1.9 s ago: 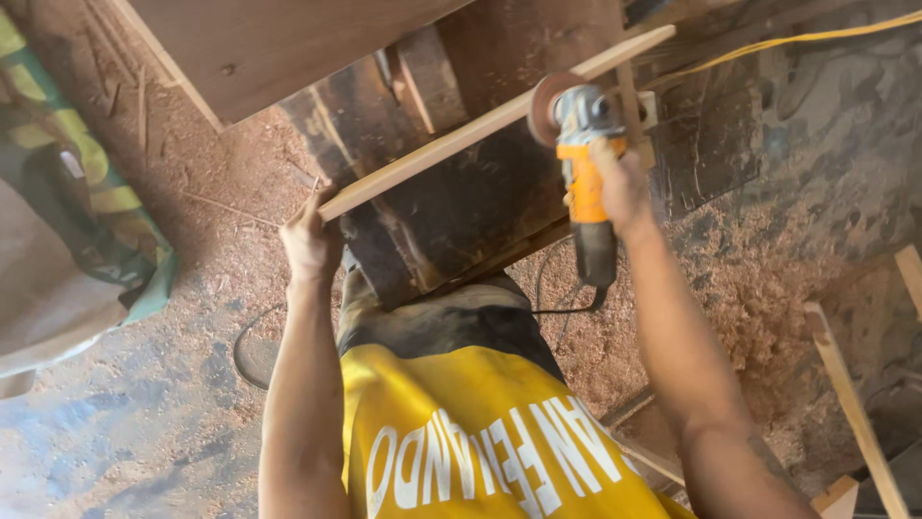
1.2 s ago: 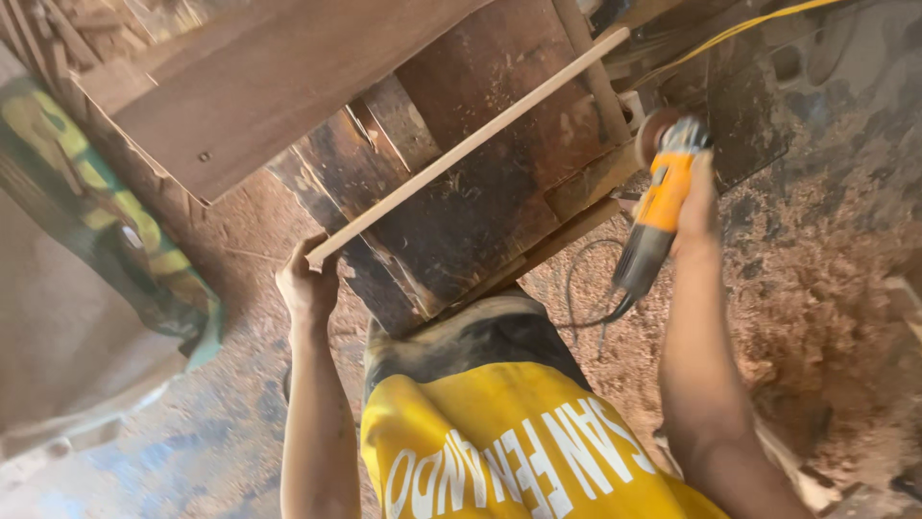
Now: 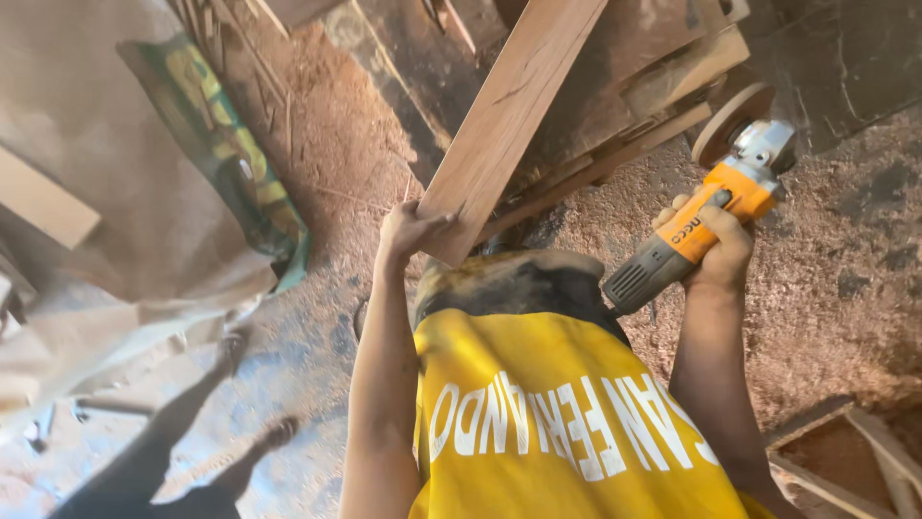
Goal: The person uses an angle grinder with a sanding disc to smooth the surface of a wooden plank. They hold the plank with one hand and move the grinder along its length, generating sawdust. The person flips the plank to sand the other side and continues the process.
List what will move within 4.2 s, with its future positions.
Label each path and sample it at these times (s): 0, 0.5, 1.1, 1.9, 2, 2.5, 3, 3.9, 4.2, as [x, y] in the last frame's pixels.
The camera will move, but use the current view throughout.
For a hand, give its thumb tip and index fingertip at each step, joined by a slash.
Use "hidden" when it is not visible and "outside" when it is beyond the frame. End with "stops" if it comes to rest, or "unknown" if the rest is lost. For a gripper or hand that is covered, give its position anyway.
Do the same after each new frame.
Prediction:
orange and grey angle grinder: [713, 213] [662, 201] [582, 241] [528, 225] [524, 222] [523, 234] [519, 248] [669, 272] [674, 280]
light wooden plank: [516, 98] [530, 115] [401, 13] [165, 118] [118, 128] outside stops
brown wooden plank with small knot hole: [303, 9] [303, 9] [303, 9] [303, 9] [303, 9] [303, 9] [303, 9] [429, 64] [474, 129]
left hand: [453, 223]/[433, 216] [463, 244]/[444, 231] [330, 211]/[314, 192] [163, 192]/[165, 210] [107, 192]/[113, 209] outside [242, 118]/[229, 113] [365, 202]/[364, 175] [369, 230]/[403, 222]
right hand: [709, 213]/[702, 191] [664, 198]/[656, 179] [590, 239]/[587, 213] [506, 220]/[509, 191] [499, 220]/[502, 190] [480, 204]/[487, 172] [527, 262]/[539, 221] [680, 276]/[662, 254] [692, 286]/[669, 253]

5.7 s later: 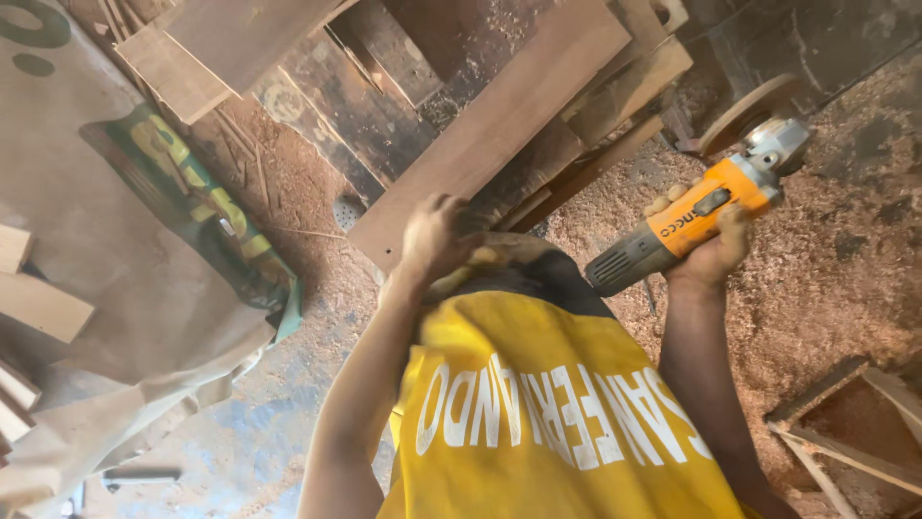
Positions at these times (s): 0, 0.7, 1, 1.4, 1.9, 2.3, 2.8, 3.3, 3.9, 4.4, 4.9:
orange and grey angle grinder: [703, 211] [650, 159] [663, 150] [636, 135] [567, 158] [687, 90] [652, 93] [567, 136] [735, 33] [591, 122] [718, 61]
brown wooden plank with small knot hole: [490, 133] [507, 118] [507, 118] [507, 118] [520, 122] [548, 109] [553, 103] [556, 93] [567, 101] [574, 81] [574, 80]
left hand: [483, 236]/[468, 199] [637, 255]/[601, 205] [648, 256]/[629, 203] [623, 249]/[619, 189] [491, 188]/[452, 155] [493, 199]/[458, 167] [490, 194]/[457, 165] [461, 196]/[451, 168] [466, 196]/[455, 168] [455, 180]/[441, 151] [447, 178]/[432, 149]
right hand: [732, 210]/[697, 184] [683, 147]/[645, 144] [649, 163]/[660, 113] [611, 161]/[655, 100] [561, 185]/[575, 117] [669, 102]/[710, 32] [636, 112]/[674, 44] [568, 157]/[579, 90] [715, 51]/outside [590, 153]/[615, 78] [699, 78]/[770, 7]

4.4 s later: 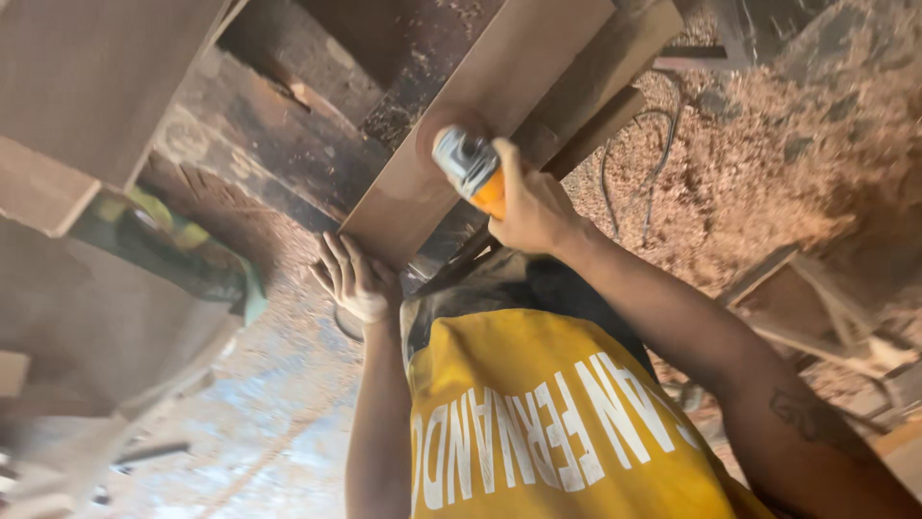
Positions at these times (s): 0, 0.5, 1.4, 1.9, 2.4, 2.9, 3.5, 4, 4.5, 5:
orange and grey angle grinder: [487, 185] [614, 68] [621, 86] [504, 185] [580, 123] [571, 93] [533, 96] [510, 132] [575, 104] [506, 162]
left hand: [366, 258]/[342, 232] [358, 255]/[332, 230] [353, 257]/[326, 232] [349, 258]/[323, 233] [350, 261]/[323, 236] [354, 264]/[328, 237] [355, 263]/[329, 236] [354, 262]/[329, 234] [356, 258]/[331, 231] [361, 249]/[344, 224]
right hand: [495, 211]/[500, 136] [597, 87]/[659, 1] [597, 101]/[670, 25] [509, 211]/[530, 137] [563, 142]/[622, 70] [555, 117]/[600, 37] [534, 133]/[558, 47] [506, 167]/[533, 82] [559, 127]/[598, 44] [501, 188]/[521, 115]

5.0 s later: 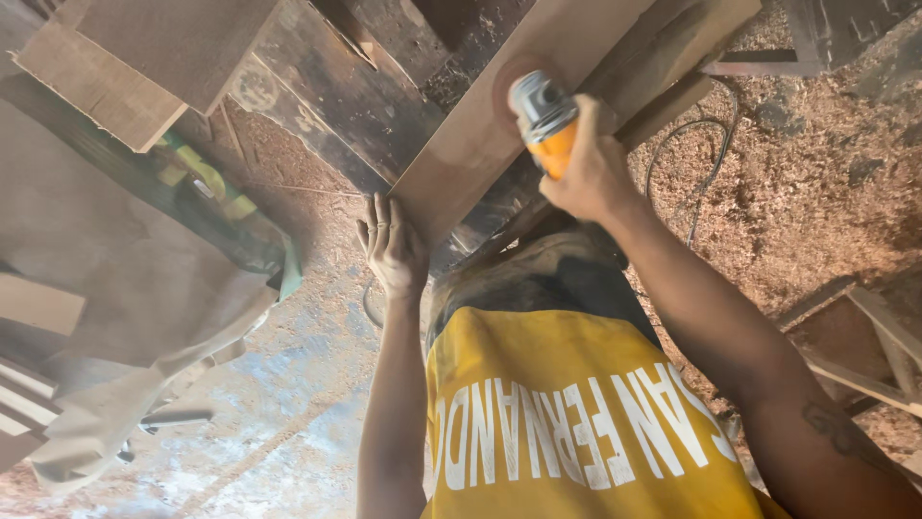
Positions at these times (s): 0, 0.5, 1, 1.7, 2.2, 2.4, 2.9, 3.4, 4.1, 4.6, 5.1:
orange and grey angle grinder: [556, 144] [553, 177] [531, 203] [561, 178] [690, 42] [572, 121] [585, 81] [720, 60] [738, 202] [655, 178] [597, 181]
brown wooden plank with small knot hole: [507, 104] [511, 97] [507, 102] [516, 95] [523, 93] [518, 86] [521, 91] [512, 110] [519, 88] [245, 205] [435, 196]
left hand: [405, 222]/[391, 197] [444, 244]/[404, 191] [435, 248]/[402, 193] [441, 246]/[408, 195] [447, 247]/[415, 200] [441, 245]/[412, 193] [446, 247]/[409, 199] [430, 254]/[396, 213] [540, 130]/[516, 21] [301, 191]/[190, 212] [397, 249]/[407, 257]
right hand: [549, 171]/[577, 96] [554, 206]/[574, 136] [525, 243]/[551, 166] [560, 209]/[582, 137] [666, 62]/outside [565, 149]/[602, 71] [576, 121]/[603, 28] [689, 67]/[811, 5] [711, 206]/[777, 186] [628, 183]/[682, 128] [567, 199]/[622, 139]

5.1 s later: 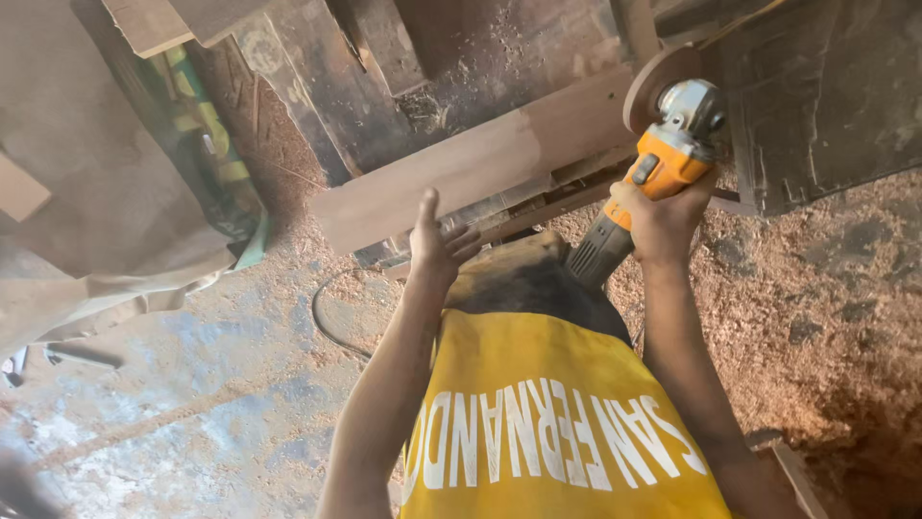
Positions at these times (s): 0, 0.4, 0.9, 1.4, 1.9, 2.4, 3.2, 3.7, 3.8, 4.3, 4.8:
orange and grey angle grinder: [651, 173] [665, 162] [579, 135] [689, 103] [591, 101] [721, 68] [567, 148] [712, 118] [727, 117] [587, 152] [721, 118]
brown wooden plank with small knot hole: [483, 161] [514, 143] [547, 88] [554, 87] [567, 76] [563, 78] [577, 72] [585, 73] stops
left hand: [435, 193]/[429, 216] [456, 205]/[400, 151] [473, 186]/[435, 125] [469, 188]/[437, 131] [467, 185]/[435, 130] [469, 187]/[438, 131] [447, 159]/[438, 130] [470, 188]/[440, 134] [469, 187]/[437, 134] stops
right hand: [620, 182]/[683, 143] [634, 166]/[692, 127] [567, 156]/[610, 86] [661, 113]/[729, 51] [576, 130]/[628, 62] [696, 73]/[791, 13] [563, 180]/[597, 114] [689, 126]/[777, 85] [708, 117]/[776, 85] [579, 182]/[629, 122] [698, 120]/[769, 86]

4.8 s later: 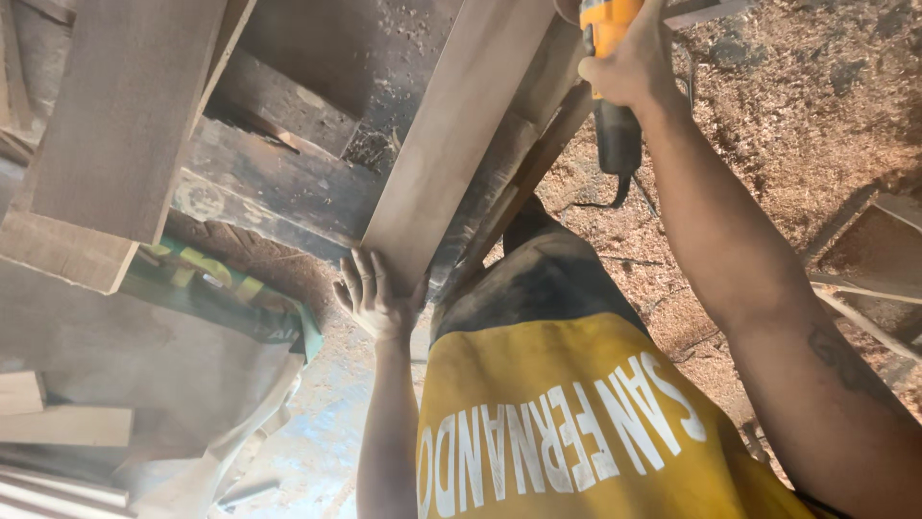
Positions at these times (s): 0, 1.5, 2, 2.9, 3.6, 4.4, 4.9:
orange and grey angle grinder: [612, 50] [569, 73] [500, 133] [465, 179] [397, 297] [510, 141] [598, 20]
brown wooden plank with small knot hole: [449, 137] [451, 141] [452, 147] [446, 157] [428, 170] [433, 157] [433, 152]
left hand: [422, 270]/[373, 251] [426, 277]/[374, 256] [425, 279]/[374, 259] [340, 283]/[340, 265] [293, 371]/[322, 327] [339, 256]/[356, 256] [330, 268]/[347, 267]
right hand: [591, 67]/outside [555, 106]/[589, 14] [517, 166]/[509, 81] [480, 206]/[463, 132] [426, 310]/[379, 262] [516, 169]/[506, 91] [585, 40]/outside

